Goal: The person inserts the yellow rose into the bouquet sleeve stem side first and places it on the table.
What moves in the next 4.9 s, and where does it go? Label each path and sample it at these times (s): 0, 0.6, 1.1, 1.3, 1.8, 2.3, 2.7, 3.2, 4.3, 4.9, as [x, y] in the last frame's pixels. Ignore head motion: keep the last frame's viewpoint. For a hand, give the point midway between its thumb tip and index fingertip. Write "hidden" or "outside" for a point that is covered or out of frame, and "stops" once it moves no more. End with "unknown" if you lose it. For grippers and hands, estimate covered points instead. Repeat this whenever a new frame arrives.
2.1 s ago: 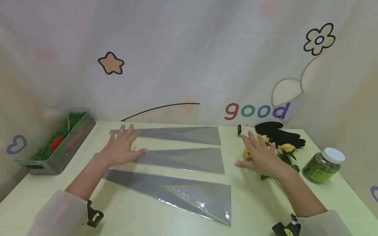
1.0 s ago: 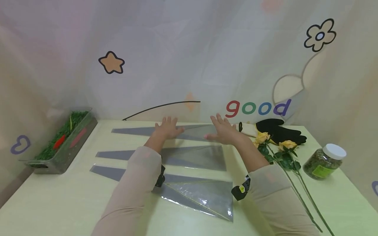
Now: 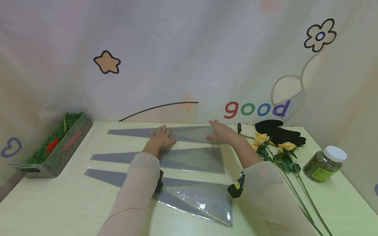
gray and clear bouquet sleeve: [177, 134] [176, 133] [176, 133] [176, 133] [175, 132] [175, 132] [173, 131] [173, 131] [168, 130] [170, 131]
right hand: [208, 128] [210, 130] [211, 134] [212, 133] [213, 129] [217, 124] [214, 124] [215, 122] [212, 119] [211, 119]

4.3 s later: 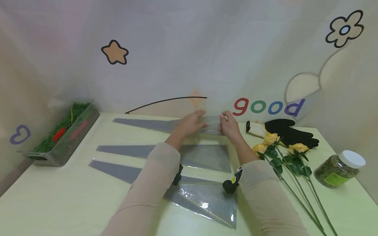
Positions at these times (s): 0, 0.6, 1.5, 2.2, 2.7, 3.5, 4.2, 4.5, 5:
yellow rose with stem: [276, 166] [276, 166] [276, 166] [276, 166] [276, 166] [276, 166] [275, 168] [278, 160] [281, 123]
right hand: [220, 116] [219, 116] [223, 127] [223, 126] [256, 132] [272, 165] [269, 166] [269, 155] [275, 116]

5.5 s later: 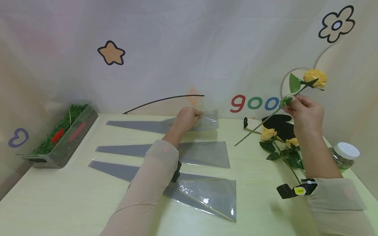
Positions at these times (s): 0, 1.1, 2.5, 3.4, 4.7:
yellow rose with stem: [284, 105] [261, 110] [232, 111] [223, 112] [224, 110]
right hand: [284, 97] [264, 110] [235, 109] [227, 110] [233, 106]

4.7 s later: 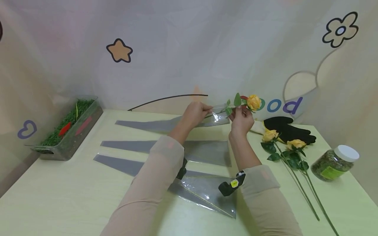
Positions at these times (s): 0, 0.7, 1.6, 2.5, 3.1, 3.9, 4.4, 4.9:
yellow rose with stem: [227, 110] [229, 110] [225, 111] [223, 111] [218, 112] [214, 111] [211, 111] [209, 112]

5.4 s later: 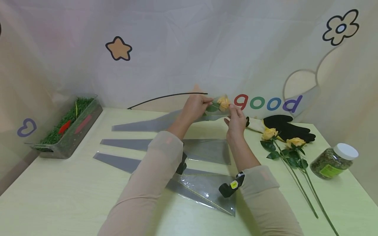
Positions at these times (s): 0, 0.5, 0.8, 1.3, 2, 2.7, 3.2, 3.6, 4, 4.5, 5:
gray and clear bouquet sleeve: [174, 119] [175, 117] [177, 114] [177, 113] [174, 118] [174, 119] [164, 121] [179, 122] [172, 122] stops
yellow rose with stem: [209, 108] [210, 110] [210, 110] [208, 112] [206, 114] [204, 118] [191, 120] [188, 119] stops
left hand: [214, 103] [216, 103] [216, 104] [214, 104] [211, 106] [207, 110] [195, 106] [185, 107] [168, 119] [165, 137] [167, 140]
right hand: [230, 105] [231, 106] [226, 107] [221, 108] [221, 109] [221, 111] [222, 116] [224, 114] [222, 122] [224, 138] [223, 141]

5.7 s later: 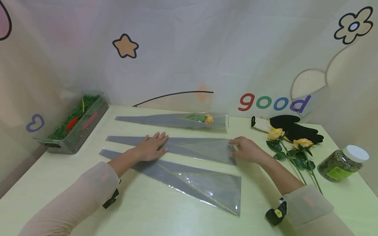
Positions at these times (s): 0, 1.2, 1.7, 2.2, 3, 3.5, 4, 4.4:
right hand: [229, 147] [230, 150] [229, 149] [230, 142] [233, 136] stops

